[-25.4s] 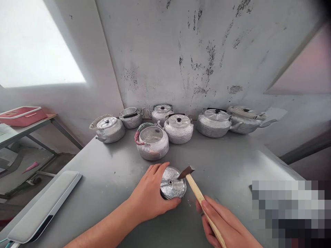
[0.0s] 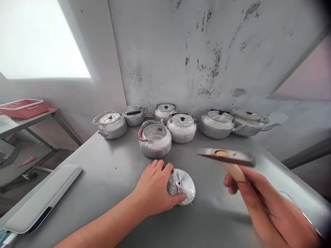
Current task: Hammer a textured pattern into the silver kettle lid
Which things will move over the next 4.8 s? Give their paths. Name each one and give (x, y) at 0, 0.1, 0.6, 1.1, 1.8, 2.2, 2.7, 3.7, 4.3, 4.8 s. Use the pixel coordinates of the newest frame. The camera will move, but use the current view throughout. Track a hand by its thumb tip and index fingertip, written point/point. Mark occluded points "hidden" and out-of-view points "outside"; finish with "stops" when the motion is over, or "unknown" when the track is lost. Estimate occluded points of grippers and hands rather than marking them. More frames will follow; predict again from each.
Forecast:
silver kettle lid: (180, 186) (180, 186) (182, 192) (181, 194) (180, 189) (180, 189) (180, 189) (180, 188) (176, 179) (177, 176)
wooden-handled hammer: hidden (235, 180) (241, 163) (219, 168) (222, 170) (217, 171) (214, 172) (219, 171) (225, 163) (220, 160)
left hand: (184, 196)/(173, 176) (186, 197)/(174, 177) (184, 217)/(181, 169) (183, 222)/(183, 171) (181, 220)/(180, 171) (184, 221)/(180, 171) (183, 218)/(176, 174) (182, 215)/(178, 172) (172, 197)/(178, 160) (169, 194)/(181, 157)

